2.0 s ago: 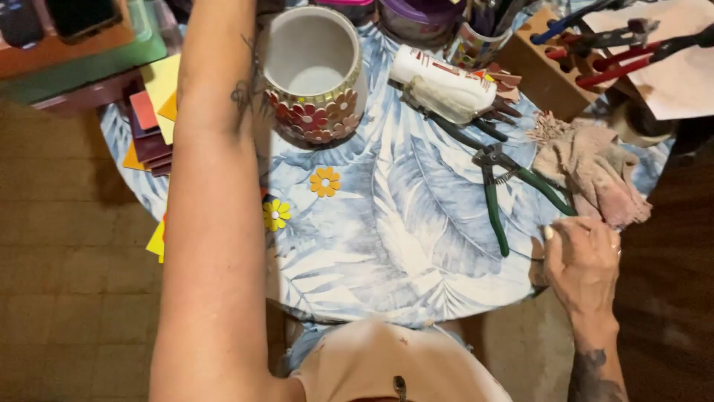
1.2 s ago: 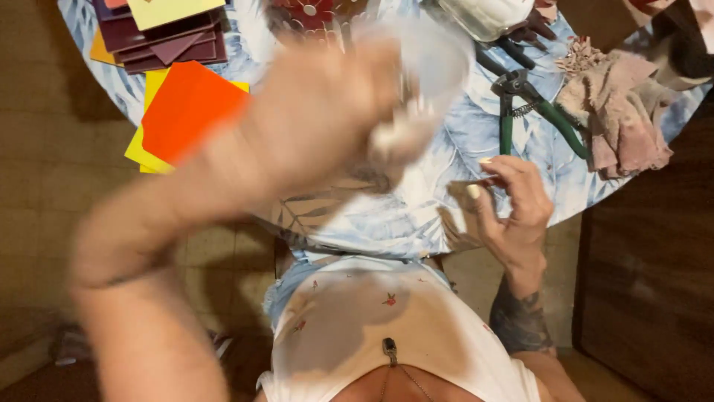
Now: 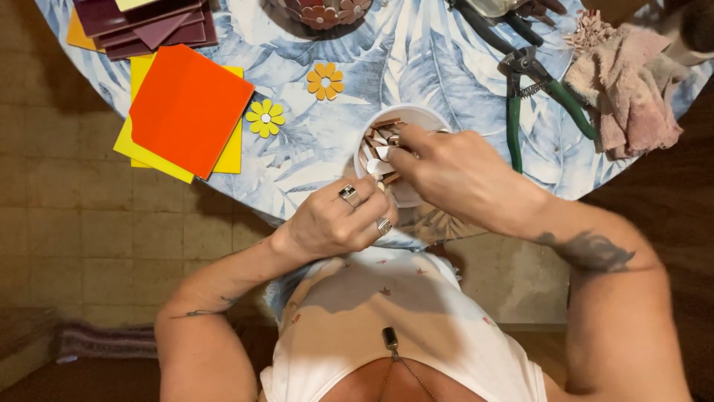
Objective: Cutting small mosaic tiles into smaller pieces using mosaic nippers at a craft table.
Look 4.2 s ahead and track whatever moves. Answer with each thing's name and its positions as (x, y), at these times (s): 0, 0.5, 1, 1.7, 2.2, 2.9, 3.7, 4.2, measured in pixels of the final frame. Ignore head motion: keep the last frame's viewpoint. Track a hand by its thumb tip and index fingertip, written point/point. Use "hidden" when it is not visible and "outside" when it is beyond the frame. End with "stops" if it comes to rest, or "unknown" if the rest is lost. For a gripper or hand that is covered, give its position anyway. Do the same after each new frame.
clear plastic cup of tile shards: (399, 152) (397, 152) (402, 155) (415, 160) (401, 156) (400, 152) (406, 141) (404, 143)
white triangular tile shard with brown back: hidden hidden (510, 119) hidden hidden hidden (461, 147) (461, 133)
left hand: (384, 202)/(386, 203) (384, 196)/(386, 203) (368, 198)/(377, 211) (398, 196)/(395, 206) (402, 197)/(407, 203) (399, 190)/(408, 196) (392, 182)/(404, 182) (393, 184)/(405, 185)
right hand: (411, 158)/(409, 161) (403, 152)/(403, 150) (506, 126)/(537, 102) (481, 132)/(484, 121) (413, 144)/(406, 146) (400, 145)/(406, 144) (492, 111)/(490, 108) (462, 142)/(471, 133)

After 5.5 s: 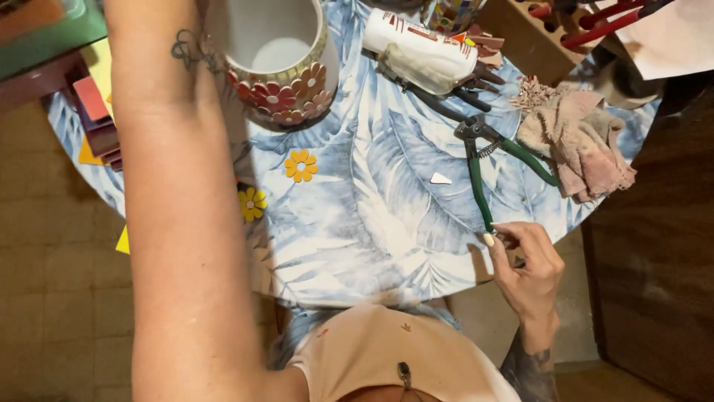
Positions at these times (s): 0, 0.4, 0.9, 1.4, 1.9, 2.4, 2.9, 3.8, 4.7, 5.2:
green-handled mosaic nippers: (483, 142) (483, 142) (481, 138) (570, 133) (515, 165) (445, 134) (431, 159) (434, 159) stops
small white wedge-shaped tile piece: (441, 179) (441, 179) (441, 179) (441, 179) (416, 163) (386, 144) (390, 150) (395, 157) (398, 161) (396, 163)
left hand: (315, 51)/(318, 44) (326, 62)/(331, 58) (392, 76)/(417, 69) (407, 121)/(443, 116) (431, 184)/(437, 185) (377, 141)/(380, 124) (380, 145)/(376, 138) (394, 161)/(386, 150) stops
right hand: (492, 233)/(497, 226) (495, 203)/(502, 197) (465, 172)/(488, 179) (583, 181)/(581, 191) (506, 198)/(528, 169) (459, 154)/(454, 138) (451, 171)/(445, 154) (457, 174)/(452, 153) (459, 174)/(458, 162) (456, 175)/(455, 160)

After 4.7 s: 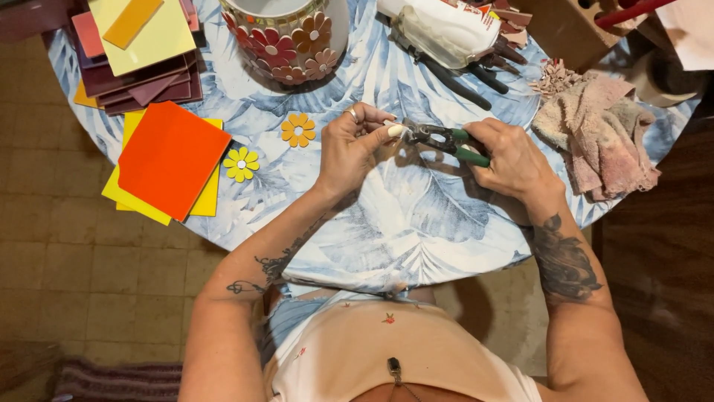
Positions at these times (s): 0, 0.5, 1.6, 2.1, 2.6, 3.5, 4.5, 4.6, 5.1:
green-handled mosaic nippers: (444, 140) (442, 140) (455, 147) (455, 145) (452, 153) (453, 165) stops
small white wedge-shaped tile piece: (399, 128) (397, 131) (408, 133) (402, 130) (403, 134) (394, 145) (404, 150) stops
left hand: (396, 128)/(390, 119) (394, 129)/(387, 118) (399, 134)/(394, 125) (395, 127)/(396, 116) (401, 134)/(402, 117) (394, 145)/(394, 130) (402, 148)/(407, 132) stops
right hand: (465, 151)/(465, 138) (462, 152)/(462, 136) (481, 173)/(486, 154) (478, 173)/(482, 152) (470, 179)/(469, 145) (470, 186)/(473, 172) (474, 195)/(471, 167) (473, 195)/(469, 165) (473, 189)/(466, 160)

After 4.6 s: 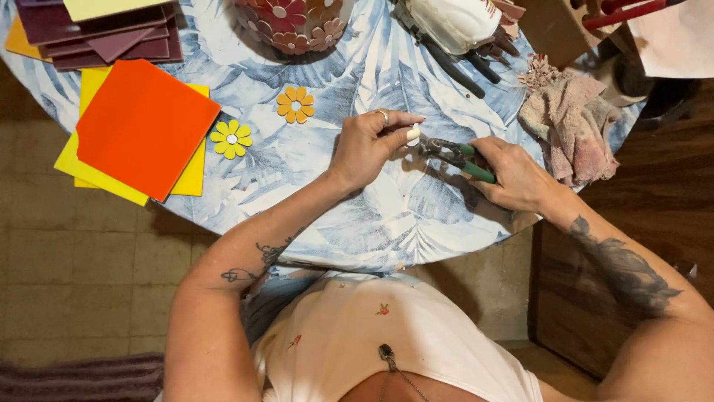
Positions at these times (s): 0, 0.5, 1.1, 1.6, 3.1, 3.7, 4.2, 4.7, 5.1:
small white wedge-shaped tile piece: (415, 135) (414, 139) (414, 139) (414, 141) (417, 141) (420, 148) (419, 154) (423, 146) (422, 145)
left hand: (414, 133)/(419, 117) (412, 135)/(417, 119) (414, 136)/(419, 120) (413, 137)/(420, 122) (407, 138)/(404, 161) (412, 143)/(409, 165) (413, 149)/(402, 169) (413, 140)/(408, 161) (412, 139)/(408, 160)
right hand: (471, 181)/(467, 152) (471, 176)/(464, 148) (470, 177)/(463, 149) (470, 178)/(468, 164) (468, 183)/(469, 170) (470, 191)/(466, 159) stops

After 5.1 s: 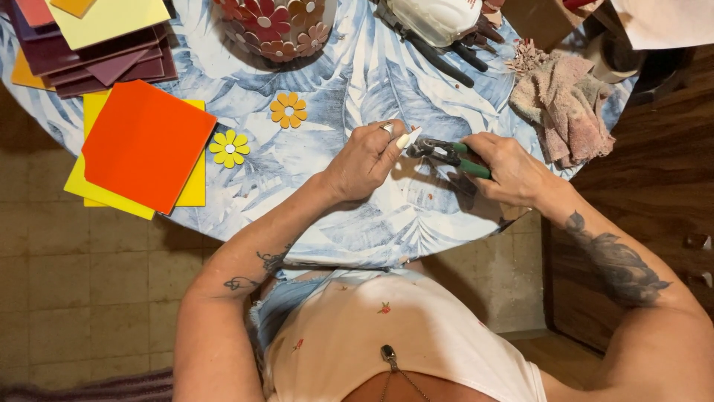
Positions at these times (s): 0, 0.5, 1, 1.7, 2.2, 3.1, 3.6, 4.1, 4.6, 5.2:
small white wedge-shaped tile piece: (413, 137) (413, 143) (416, 146) (413, 151) (414, 146) (412, 147) (408, 151) stops
left hand: (402, 133)/(400, 154) (401, 141)/(399, 161) (404, 142)/(406, 162) (402, 140)/(400, 157) (403, 138)/(401, 157) (400, 144)/(401, 158) (402, 146)/(408, 159) (399, 147)/(408, 158) (399, 141)/(397, 159) (401, 142)/(403, 157)
right hand: (467, 172)/(459, 149) (466, 177)/(469, 169) (468, 178)/(464, 163) (471, 180)/(465, 164) (466, 179)/(458, 156) (464, 181)/(461, 164) (466, 185)/(466, 173) (464, 189)/(456, 159) (464, 186)/(462, 172) (464, 183)/(459, 161)

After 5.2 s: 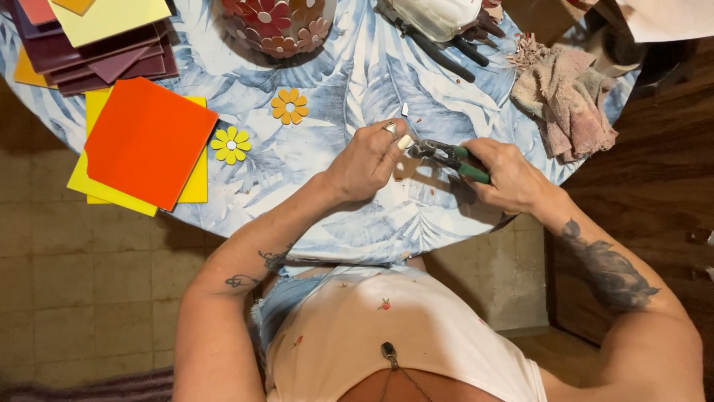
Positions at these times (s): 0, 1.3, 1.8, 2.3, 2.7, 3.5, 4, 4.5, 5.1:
right hand: (466, 178)/(461, 156) (466, 180)/(467, 171) (467, 181)/(458, 158) (466, 181)/(465, 167) (466, 180)/(468, 171) (468, 179)/(465, 165) (471, 179)/(461, 152) (472, 179)/(470, 168) (463, 184)/(456, 162)

